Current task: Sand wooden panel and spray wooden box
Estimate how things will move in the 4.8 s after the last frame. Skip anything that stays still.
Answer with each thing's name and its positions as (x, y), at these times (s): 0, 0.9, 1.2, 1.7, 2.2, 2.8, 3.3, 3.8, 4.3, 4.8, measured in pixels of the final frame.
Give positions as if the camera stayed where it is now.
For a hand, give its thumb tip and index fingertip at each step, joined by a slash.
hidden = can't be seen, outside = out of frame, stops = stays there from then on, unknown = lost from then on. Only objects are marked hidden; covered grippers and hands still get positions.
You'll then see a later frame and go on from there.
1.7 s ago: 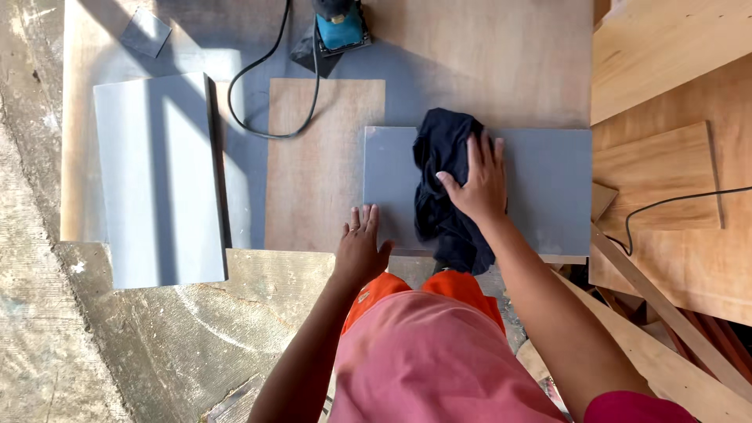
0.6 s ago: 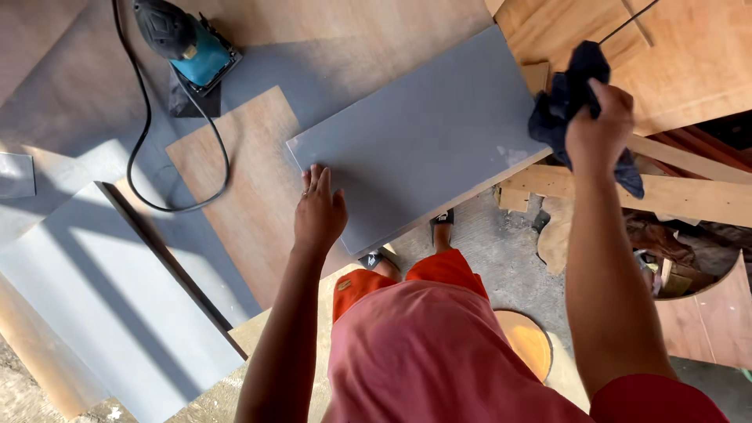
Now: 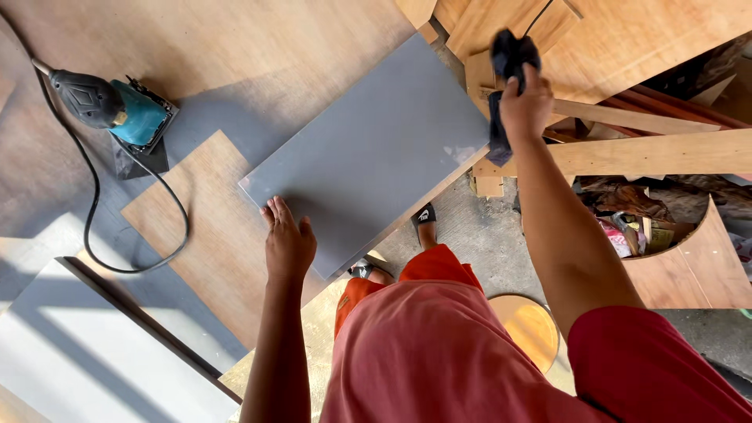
dark navy cloth: (510, 76) (304, 207) (321, 174) (502, 98) (309, 287) (443, 129) (333, 197) (487, 161) (282, 220) (277, 241)
left hand: (303, 222)/(277, 202) (271, 261)/(252, 244) (287, 257)/(275, 237) (307, 238)/(290, 216) (240, 240)/(226, 230) (303, 259)/(292, 242) (292, 283)/(281, 267) (335, 245)/(309, 221) (271, 317)/(256, 302) (317, 268)/(294, 244)
right hand: (516, 80)/(524, 63) (288, 220)/(263, 217) (300, 184)/(294, 176) (502, 62)/(488, 41) (329, 288)/(305, 287) (415, 125)/(408, 99) (358, 197)/(327, 197) (484, 122)/(483, 92) (277, 262)/(247, 269) (264, 229)/(220, 202)

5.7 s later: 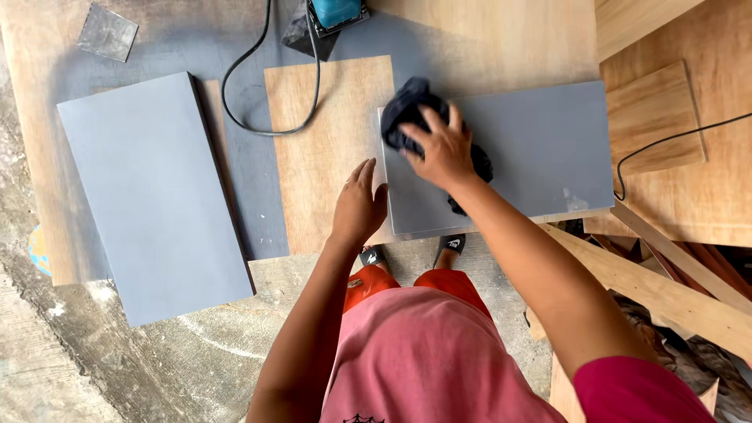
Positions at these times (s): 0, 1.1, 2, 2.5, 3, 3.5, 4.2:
dark navy cloth: (423, 129) (521, 175) (633, 98) (542, 72) (378, 105) (528, 62) (705, 82)
left hand: (384, 187)/(372, 160) (427, 173)/(426, 151) (403, 193)/(393, 168) (440, 195)/(424, 174) (442, 158)/(420, 128) (460, 160)/(422, 128) (455, 168)/(419, 126)
right hand: (407, 154)/(403, 129) (529, 215)/(529, 193) (626, 114)/(639, 96) (557, 90)/(562, 68) (380, 73)/(358, 67) (539, 19)/(519, 23) (710, 45)/(673, 43)

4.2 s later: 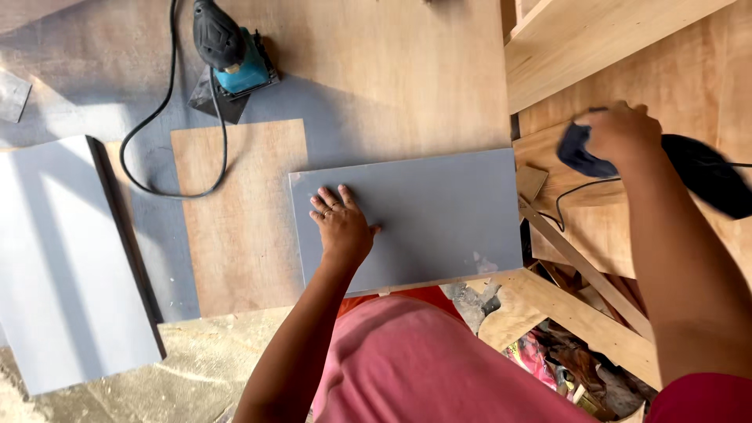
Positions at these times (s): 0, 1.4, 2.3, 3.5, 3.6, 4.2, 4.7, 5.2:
dark navy cloth: (611, 150) (386, 119) (282, 270) (281, 238) stops
teal electric palm sander: (233, 55) (233, 55) (233, 55) (228, 46) (240, 48) outside stops
dark square sandpaper piece: (216, 100) (216, 100) (216, 100) (216, 100) (216, 100) (216, 100) (240, 87) (89, 58)
left hand: (377, 228)/(340, 188) (351, 277)/(320, 250) (255, 408)/(241, 394) (230, 149)/(165, 106) (225, 144)/(209, 127) outside (222, 128)/(214, 118) (76, 161)/(73, 158)
right hand: (600, 132)/(574, 122) (397, 150)/(381, 123) (254, 345)/(226, 329) (210, 62)/(201, 10) (225, 58)/(213, 7) outside (256, 112)/(255, 60) (123, 56)/(135, 53)

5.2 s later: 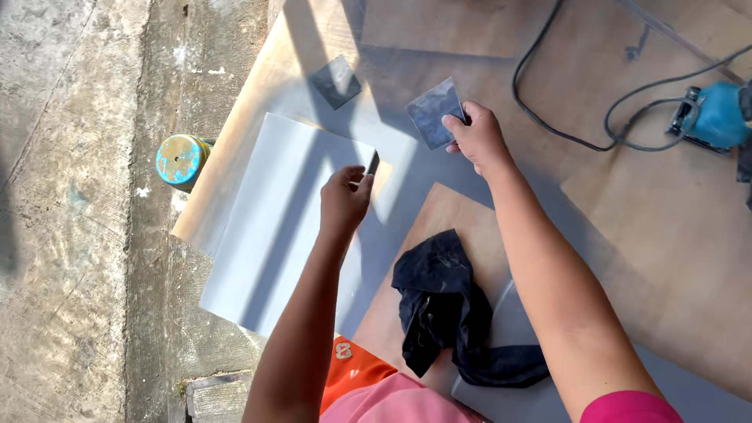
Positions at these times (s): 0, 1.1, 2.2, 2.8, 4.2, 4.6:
dark square sandpaper piece: (436, 114) (383, 95) (671, 210) stops
left hand: (369, 178)/(363, 171) (337, 77)/(338, 90) (349, 273)/(344, 294) (131, 322)/(154, 308) outside outside
right hand: (450, 117)/(454, 115) (364, 86)/(374, 82) (396, 251)/(394, 262) (201, 249)/(199, 241) outside outside

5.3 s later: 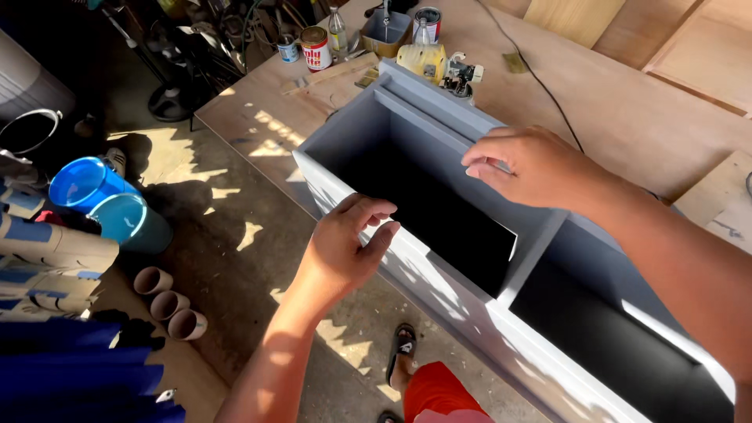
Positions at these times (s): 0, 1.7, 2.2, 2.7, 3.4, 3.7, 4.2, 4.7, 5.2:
yellow paint spray gun: (422, 59) hidden hidden outside outside outside outside outside outside
left hand: (391, 227)/(391, 210) outside outside outside outside outside outside outside outside

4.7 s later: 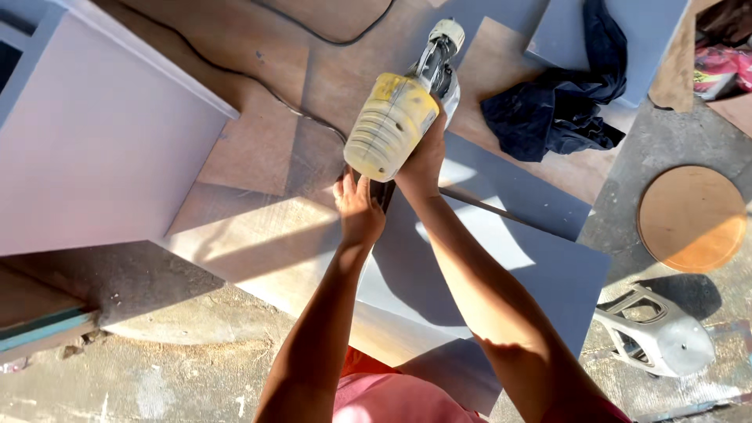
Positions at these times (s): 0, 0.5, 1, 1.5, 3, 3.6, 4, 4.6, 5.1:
yellow paint spray gun: (399, 118) (529, 83) (519, 157) (478, 176) (388, 129) (383, 130) (367, 136) (358, 145) (380, 82)
left hand: (373, 202)/(369, 170) (418, 166)/(411, 137) (438, 209)/(440, 192) (418, 297)/(411, 279) (456, 338)/(443, 322) (450, 344)/(437, 329) (448, 346)/(435, 332) (445, 354)/(432, 340) (440, 350)/(428, 333)
right hand: (370, 132)/(434, 88) (481, 67)/(498, 91) (494, 115)/(504, 109) (428, 196)/(422, 177) (389, 170)/(398, 163) (380, 172)/(389, 165) (372, 171)/(377, 168) (358, 164)/(350, 123) (356, 127)/(344, 70)

